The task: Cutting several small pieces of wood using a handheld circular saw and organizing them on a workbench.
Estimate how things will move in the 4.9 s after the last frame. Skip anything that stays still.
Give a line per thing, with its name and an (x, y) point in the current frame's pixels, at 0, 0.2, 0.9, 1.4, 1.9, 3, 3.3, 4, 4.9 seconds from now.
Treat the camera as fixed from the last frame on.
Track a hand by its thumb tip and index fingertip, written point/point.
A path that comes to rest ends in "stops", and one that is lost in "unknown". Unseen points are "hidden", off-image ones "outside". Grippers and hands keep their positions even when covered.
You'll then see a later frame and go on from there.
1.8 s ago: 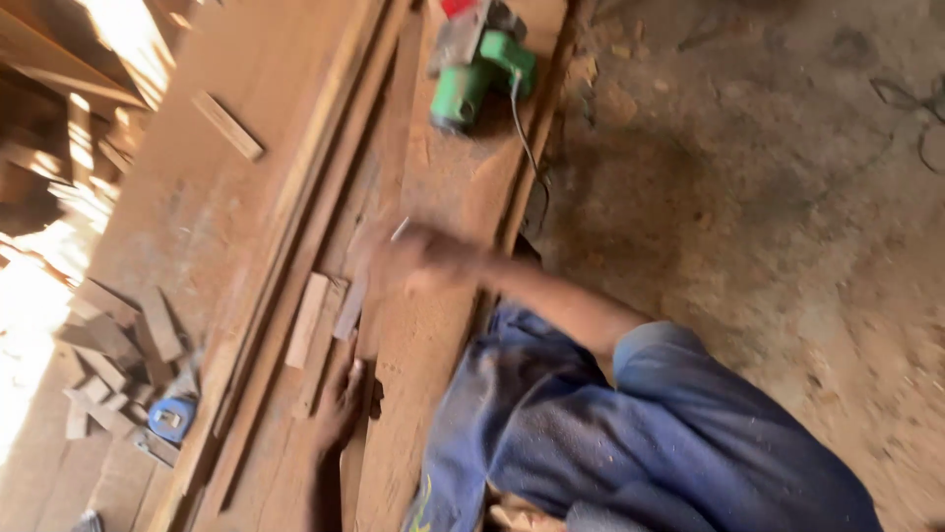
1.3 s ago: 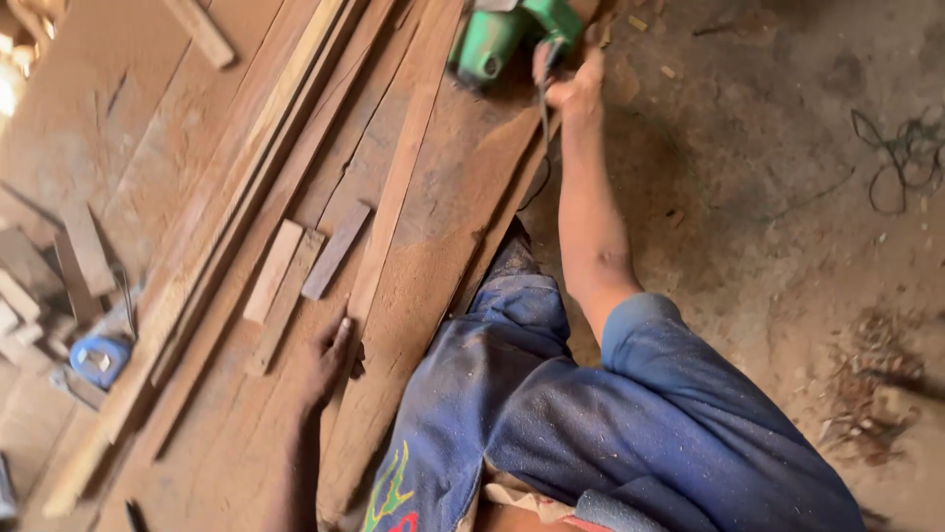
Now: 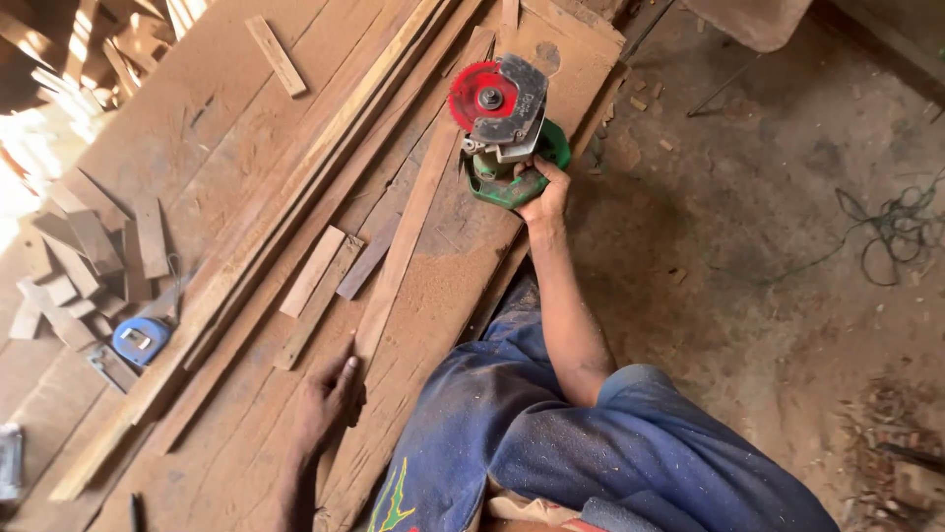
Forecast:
green circular saw with red blade: (506, 130) (511, 132) (518, 143) (516, 147) (511, 142) (506, 145) (506, 150) (513, 146) (552, 152)
long thin wooden strip: (412, 214) (416, 218) (426, 221) (420, 220) (419, 207) (412, 226) (412, 231) (408, 243) (337, 304)
left hand: (356, 361)/(355, 335) (360, 360)/(360, 333) (364, 372)/(360, 340) (357, 370)/(351, 343) (360, 350)/(353, 319) (352, 386)/(343, 355) (354, 396)/(343, 366) (340, 421)/(331, 393) (226, 490)/(245, 481)
right hand: (535, 157)/(534, 153) (543, 152)/(538, 153) (543, 166)/(540, 168) (537, 171)/(536, 173) (530, 173)/(533, 179) (526, 171)/(529, 179) (525, 175)/(527, 181) (531, 171)/(534, 176) (574, 181)/(566, 172)

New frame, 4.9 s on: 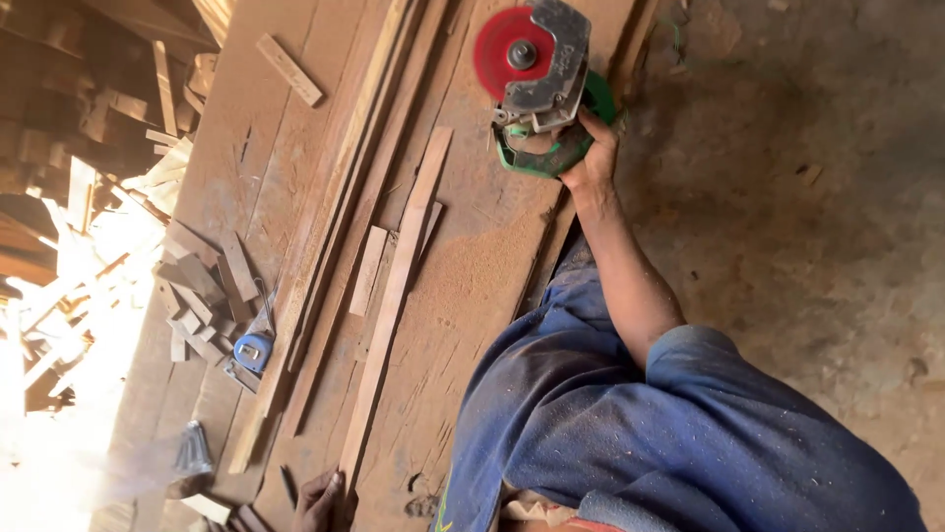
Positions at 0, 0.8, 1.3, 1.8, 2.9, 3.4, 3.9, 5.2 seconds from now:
green circular saw with red blade: (543, 86) (522, 91) (515, 89) (521, 84) (527, 60) (477, 99) (429, 167) (429, 114)
long thin wooden strip: (394, 296) (442, 211) (443, 190) (446, 198) (394, 278) (356, 302) (363, 308) (381, 333)
left hand: (341, 474)/(355, 464) (413, 352)/(412, 334) (415, 346)/(407, 324) (417, 363)/(407, 340) (387, 426)/(387, 408) (330, 442)/(330, 426) (335, 430)/(339, 408) (365, 432)/(368, 415)
right hand: (584, 108)/(573, 101) (567, 108)/(560, 109) (552, 109)/(553, 111) (555, 103)/(559, 106) (562, 82)/(564, 91) (520, 68)/(513, 56) (449, 155)/(426, 121) (454, 89)/(447, 70)

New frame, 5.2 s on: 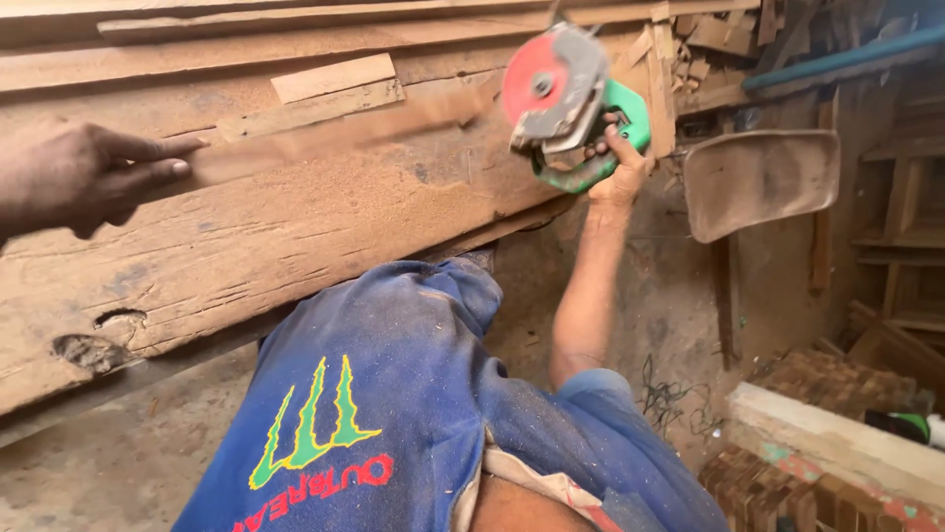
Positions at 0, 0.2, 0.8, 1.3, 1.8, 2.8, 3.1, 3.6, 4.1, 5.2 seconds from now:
green circular saw with red blade: (571, 106) (600, 112) (572, 157) (567, 143) (566, 134) (551, 138) stops
long thin wooden strip: (317, 140) (376, 78) (524, 128) (541, 104) (527, 102) (468, 115) (457, 114) (444, 111) (495, 106) (501, 107)
left hand: (173, 189)/(177, 174) (238, 156)/(238, 147) (450, 146)/(448, 130) (469, 125)/(470, 103) (446, 128)/(446, 101) (374, 160)/(374, 128) (355, 167)/(355, 133) (319, 165)/(318, 134) (404, 143)/(404, 111) (413, 143)/(412, 112)
right hand: (607, 127)/(613, 113) (619, 152)/(615, 141) (568, 195)/(570, 190) (560, 182)/(557, 182) (562, 172)/(558, 172) (547, 177)/(543, 176) stops

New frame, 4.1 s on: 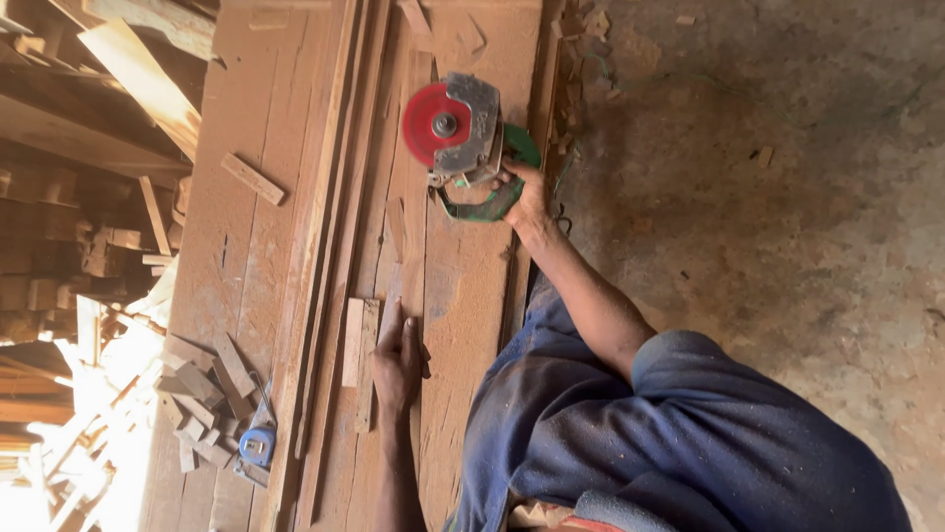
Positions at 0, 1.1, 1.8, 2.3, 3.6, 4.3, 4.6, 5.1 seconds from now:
green circular saw with red blade: (468, 145) (468, 143) (472, 127) (483, 106) (469, 135) stops
long thin wooden strip: (415, 222) (417, 217) (414, 235) (355, 297) (411, 218) (413, 220) (413, 223) (419, 232)
left hand: (414, 323)/(400, 304) (416, 316)/(402, 297) (406, 361)/(395, 343) (331, 451)/(351, 438) (408, 285)/(398, 266) (411, 307)/(400, 289) (415, 315)/(403, 295) (423, 332)/(409, 312)
right hand: (507, 159)/(506, 155) (509, 157)/(508, 153) (510, 142)/(510, 141) (522, 124)/(519, 123) (509, 149)/(508, 148) stops

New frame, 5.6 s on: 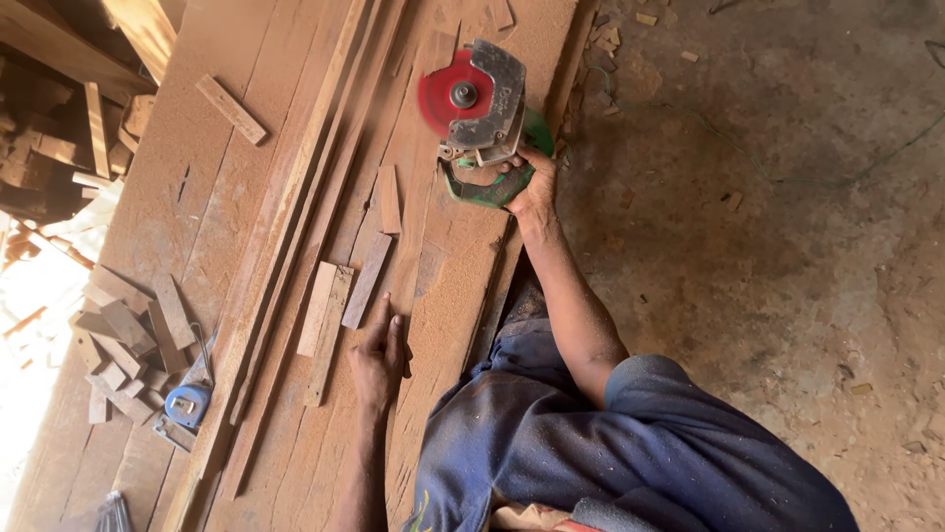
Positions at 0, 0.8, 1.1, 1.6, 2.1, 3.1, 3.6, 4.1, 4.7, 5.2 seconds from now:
green circular saw with red blade: (483, 121) (478, 96) (486, 90) (404, 196) (391, 215) (452, 57) (454, 98) (457, 139) (460, 136) (441, 144)
long thin wooden strip: (415, 214) (394, 228) (315, 256) (290, 302) (293, 326) hidden hidden (194, 381) (387, 223) (373, 220)
left hand: (399, 322)/(387, 297) (370, 362)/(362, 341) (295, 388)/(306, 387) (271, 390)/(274, 373) (271, 386)/(279, 370) unknown
right hand: (519, 143)/(520, 145) (515, 118)/(516, 122) (528, 105)/(521, 98) (428, 177)/(412, 148) (404, 199)/(386, 167) (503, 66)/(480, 60) unknown

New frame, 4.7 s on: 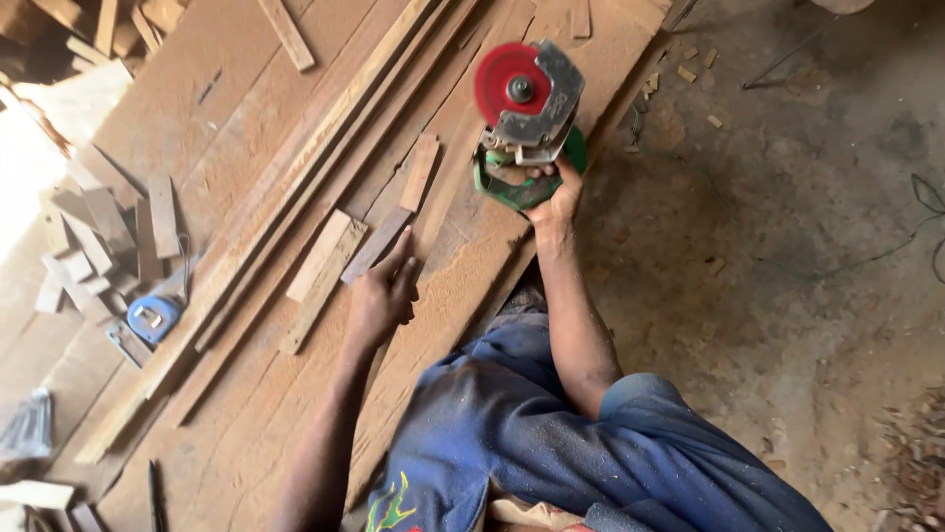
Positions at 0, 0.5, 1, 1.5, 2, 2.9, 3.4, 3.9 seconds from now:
green circular saw with red blade: (530, 121) (508, 124) (503, 131) (504, 129) (504, 134) (541, 117) (534, 125) (455, 163)
long thin wooden strip: (447, 185) (436, 178) (434, 183) (428, 200) (426, 218) (350, 241) (324, 242) (260, 258)
left hand: (415, 259)/(411, 231) (413, 249)/(404, 220) (406, 277)/(396, 243) (401, 300)/(388, 268) (399, 322)/(387, 289) (271, 383)/(285, 358) (254, 396)/(267, 411) (205, 357)/(211, 342)
right hand: (559, 150)/(555, 158) (538, 148)/(540, 154) (534, 156)/(536, 162) (537, 157)/(538, 164) (535, 159)/(536, 167) (575, 144)/(567, 145) (568, 146)/(565, 150) (491, 153)/(487, 129)

